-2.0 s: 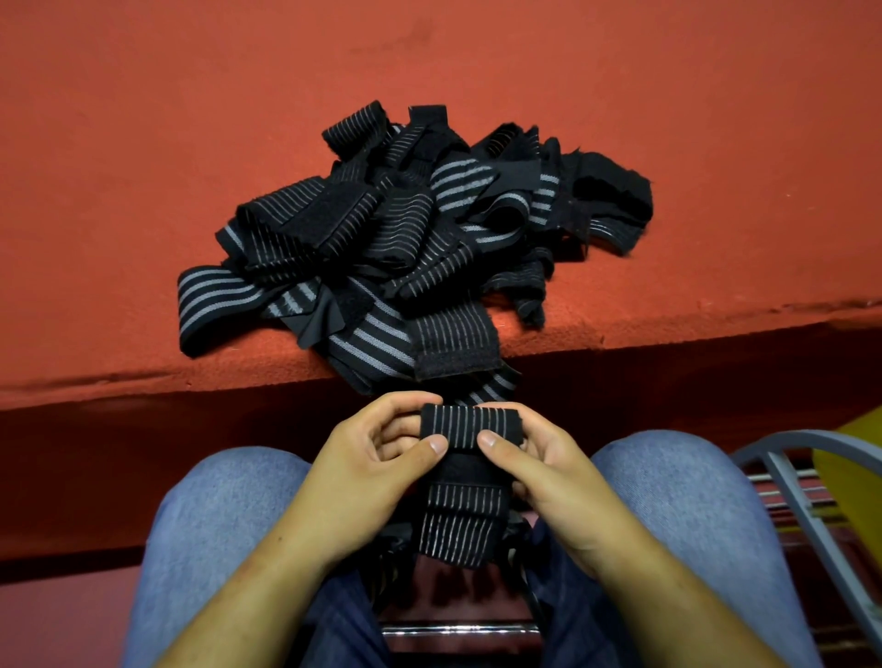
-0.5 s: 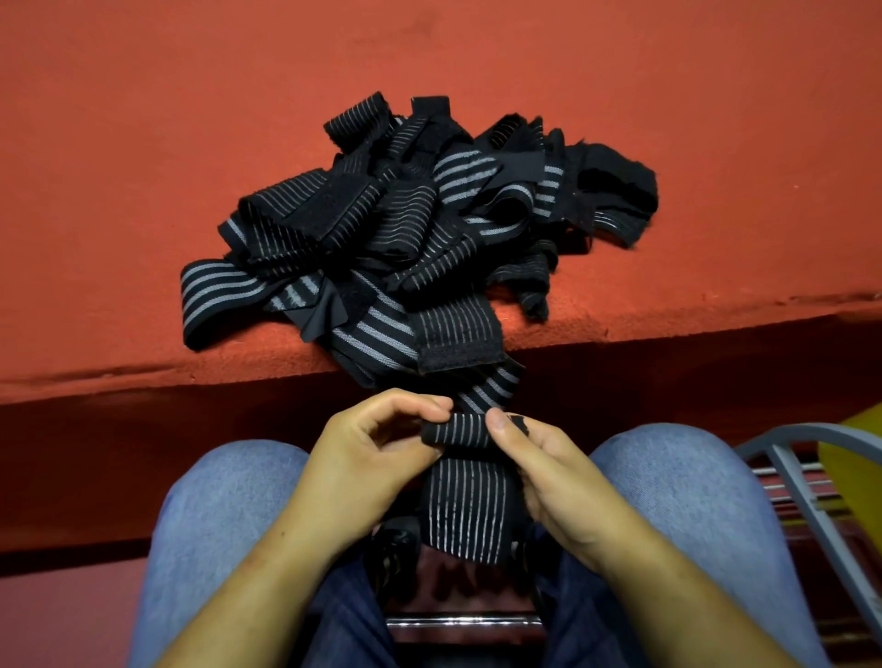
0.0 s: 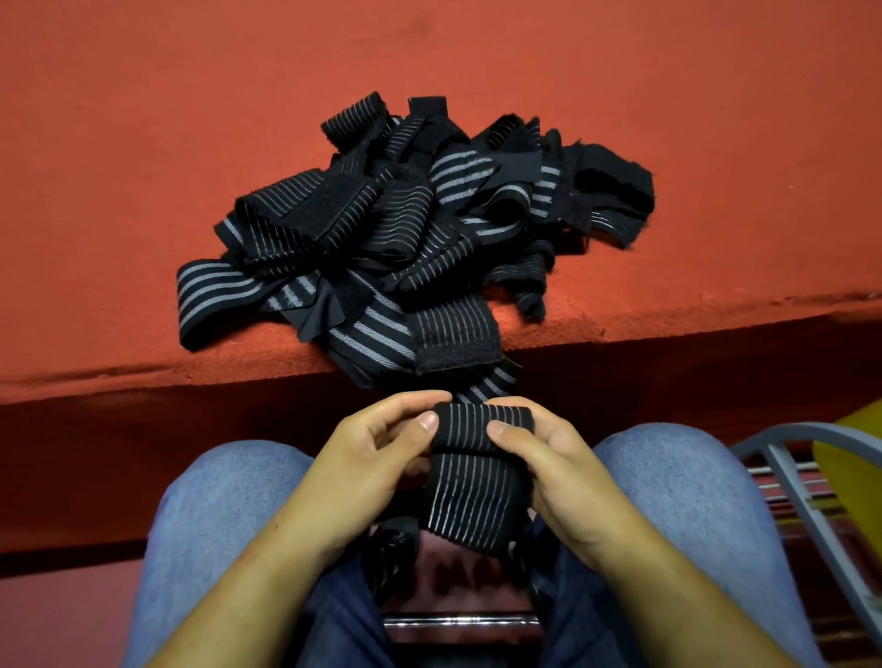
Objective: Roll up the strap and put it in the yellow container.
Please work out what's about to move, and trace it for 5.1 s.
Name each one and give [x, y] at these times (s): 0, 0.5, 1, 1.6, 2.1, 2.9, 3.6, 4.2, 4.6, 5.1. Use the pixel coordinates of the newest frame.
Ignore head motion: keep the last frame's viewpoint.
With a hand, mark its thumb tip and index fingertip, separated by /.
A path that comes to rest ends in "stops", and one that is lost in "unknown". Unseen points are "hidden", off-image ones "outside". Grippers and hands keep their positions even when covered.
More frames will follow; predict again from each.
left hand: [433, 419]/[454, 398] [437, 427]/[460, 412] [450, 440]/[465, 426] [449, 440]/[460, 406] [448, 447]/[458, 404] [448, 446]/[474, 434] [427, 430]/[463, 443] [431, 439]/[464, 428] [415, 424]/[461, 419] [441, 427]/[456, 406]
right hand: [489, 426]/[469, 417] [481, 416]/[471, 415] [480, 426]/[468, 419] [484, 407]/[457, 413] [491, 408]/[461, 419] [506, 399]/[487, 394] [494, 416]/[487, 392] [479, 433]/[477, 400] [476, 438]/[477, 405] [477, 419]/[470, 394]

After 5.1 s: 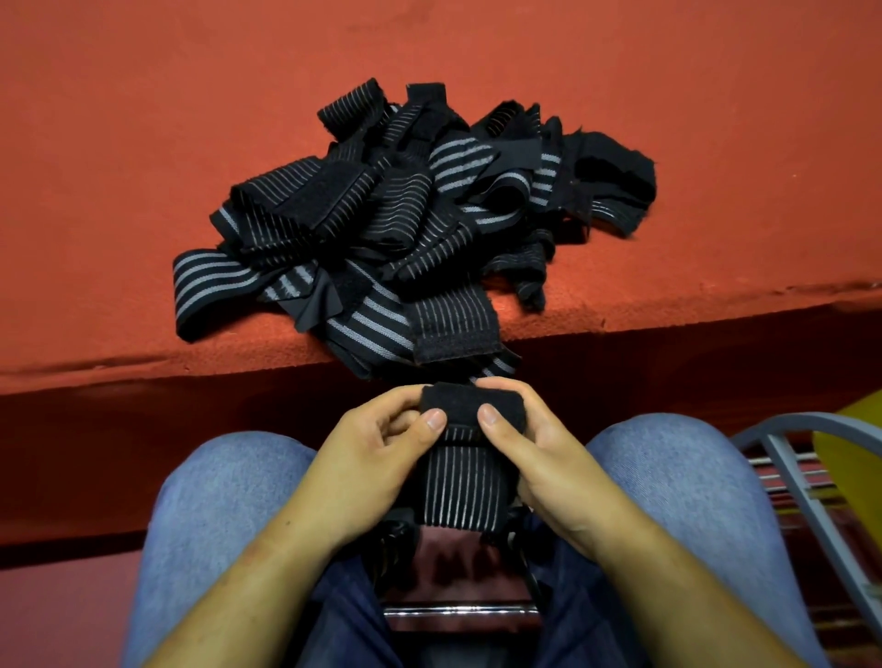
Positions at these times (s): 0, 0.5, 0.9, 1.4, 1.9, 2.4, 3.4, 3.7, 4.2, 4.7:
black strap with thin white stripes: [469, 446] [462, 452] [469, 449] [473, 452] [483, 440] [488, 430] [473, 437] [472, 436] stops
left hand: [440, 417]/[455, 397] [448, 420]/[454, 381] [456, 417]/[456, 369] [449, 430]/[454, 387] [469, 445]/[446, 380] [466, 464]/[474, 410] [454, 411]/[465, 407] [450, 429]/[458, 399] [444, 440]/[450, 391] [447, 419]/[457, 401]
right hand: [477, 410]/[469, 385] [469, 421]/[452, 403] [476, 409]/[462, 394] [487, 403]/[459, 403] [495, 394]/[477, 394] [499, 389]/[493, 377] [479, 422]/[472, 388] [485, 406]/[464, 395] [479, 408]/[458, 397] [486, 453]/[465, 405]

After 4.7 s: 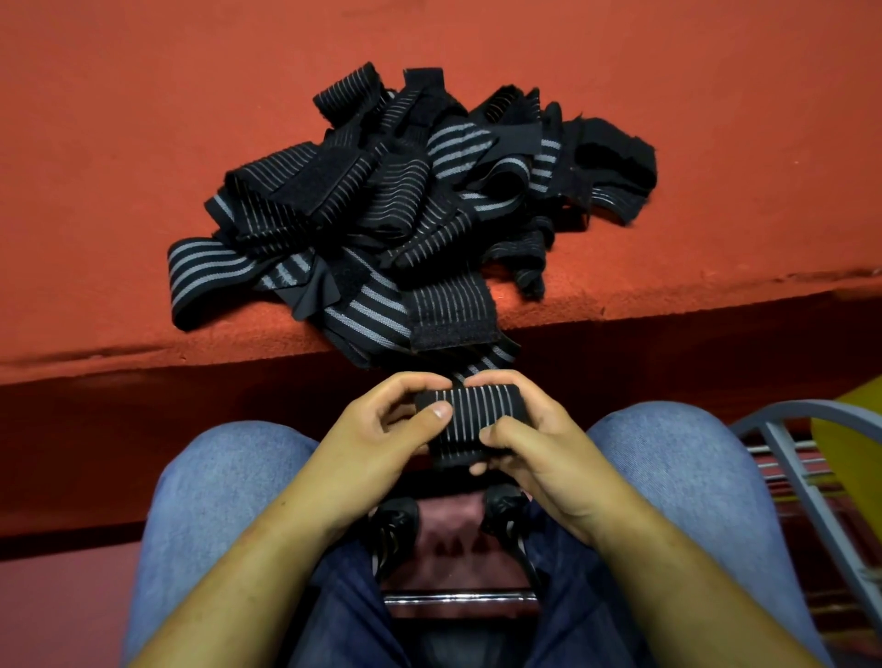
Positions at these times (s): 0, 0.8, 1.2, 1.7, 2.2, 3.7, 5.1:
black strap with thin white stripes: [470, 417] [468, 416] [475, 420] [678, 364] outside outside hidden
left hand: [445, 407]/[455, 389] [453, 429]/[453, 396] [461, 433]/[460, 400] [438, 396]/[451, 400] [551, 406]/[526, 378] outside [440, 356]/[434, 285]
right hand: [484, 441]/[463, 392] [458, 425]/[461, 384] [470, 428]/[472, 403] [678, 370]/[703, 333] outside outside [497, 348]/[484, 336]

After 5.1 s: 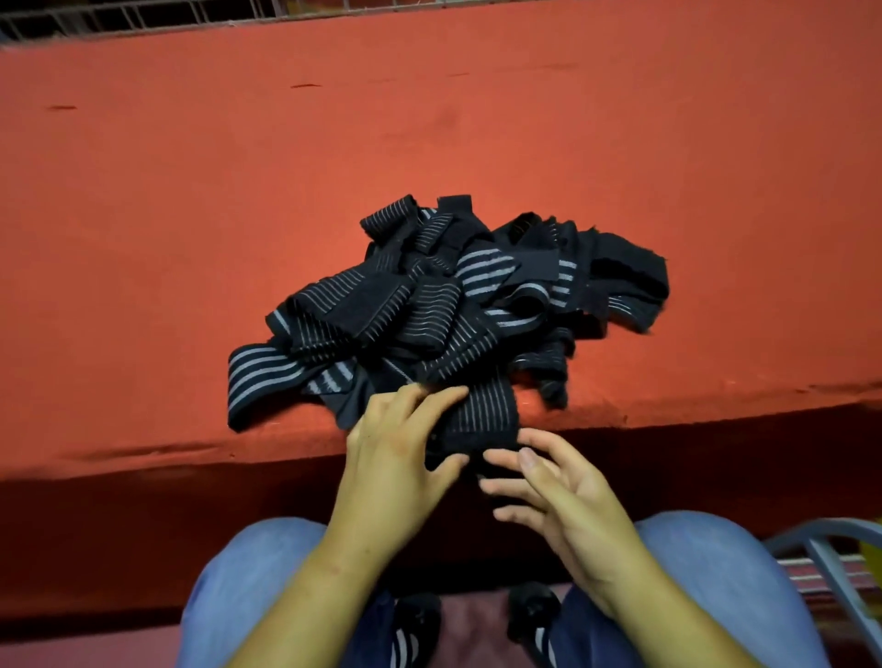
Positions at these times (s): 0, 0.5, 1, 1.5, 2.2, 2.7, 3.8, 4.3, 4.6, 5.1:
black strap with thin white stripes: [475, 406] [489, 417] [490, 439] [475, 430] [460, 459] [489, 471] [476, 502] [483, 515] [497, 515] [491, 447]
left hand: [467, 459]/[462, 391] [546, 532]/[543, 520] [459, 450]/[420, 373] [434, 433]/[362, 358] [424, 433]/[428, 426] [461, 469]/[471, 427] [411, 429]/[418, 399] [419, 424]/[418, 389] [391, 410]/[395, 379] [311, 388]/[294, 362]
right hand: [522, 456]/[509, 440] [549, 424]/[500, 428] [537, 449]/[506, 439] [535, 471]/[510, 457] [522, 452]/[491, 452] [521, 494]/[490, 470] [515, 523]/[522, 523] [493, 505]/[502, 530] [509, 493]/[512, 514] [635, 398]/[609, 443]

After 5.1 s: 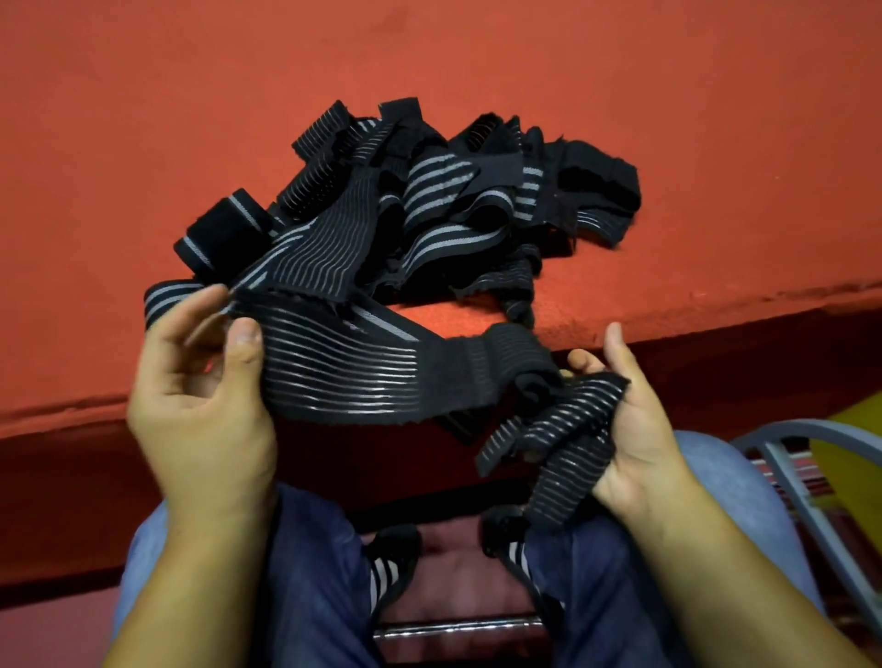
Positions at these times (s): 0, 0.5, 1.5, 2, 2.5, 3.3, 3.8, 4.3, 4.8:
black strap with thin white stripes: [455, 376] [512, 403] [500, 448] [488, 442] [491, 443] [536, 465] [538, 451] [544, 471] [549, 467]
left hand: [241, 322]/[217, 293] [487, 455]/[483, 397] [436, 419]/[471, 392] [423, 385]/[432, 379] [434, 401]/[437, 388] [490, 499]/[500, 482] [467, 493]/[467, 476] [500, 505]/[513, 444] [486, 531]/[469, 526]
right hand: [607, 313]/[579, 363] [616, 311]/[587, 370] [527, 355]/[457, 396] [519, 370]/[490, 367] [527, 362]/[496, 364] [573, 336]/[535, 345] [590, 328]/[542, 337] [592, 328]/[548, 364] [623, 321]/[580, 350]

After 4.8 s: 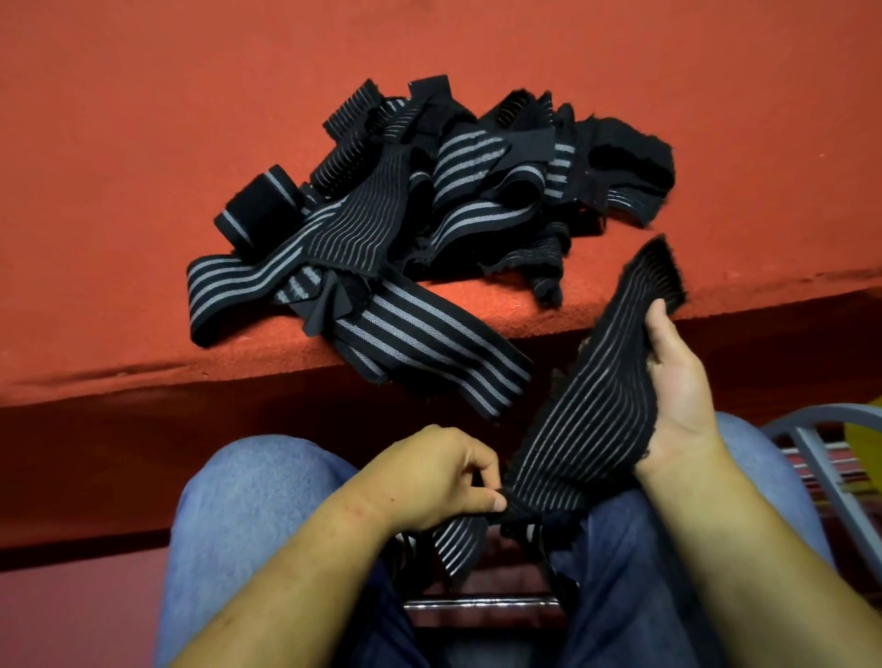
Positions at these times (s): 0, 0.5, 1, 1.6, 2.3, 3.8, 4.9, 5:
black strap with thin white stripes: [572, 441] [546, 411] [527, 357] [615, 366] [478, 412] [470, 424] [479, 419] [478, 420]
left hand: [507, 501]/[491, 496] [450, 432]/[430, 438] [367, 363]/[359, 368] [407, 424]/[429, 408] [447, 382]/[454, 367] [464, 377]/[461, 372] [449, 365]/[461, 380] [451, 364]/[460, 378]
right hand: [651, 298]/[607, 325] [703, 295]/[668, 302] [729, 307]/[676, 295] [649, 303]/[596, 306] [501, 367]/[478, 371] [485, 388]/[454, 392] [496, 376]/[471, 380] [497, 378]/[473, 383]

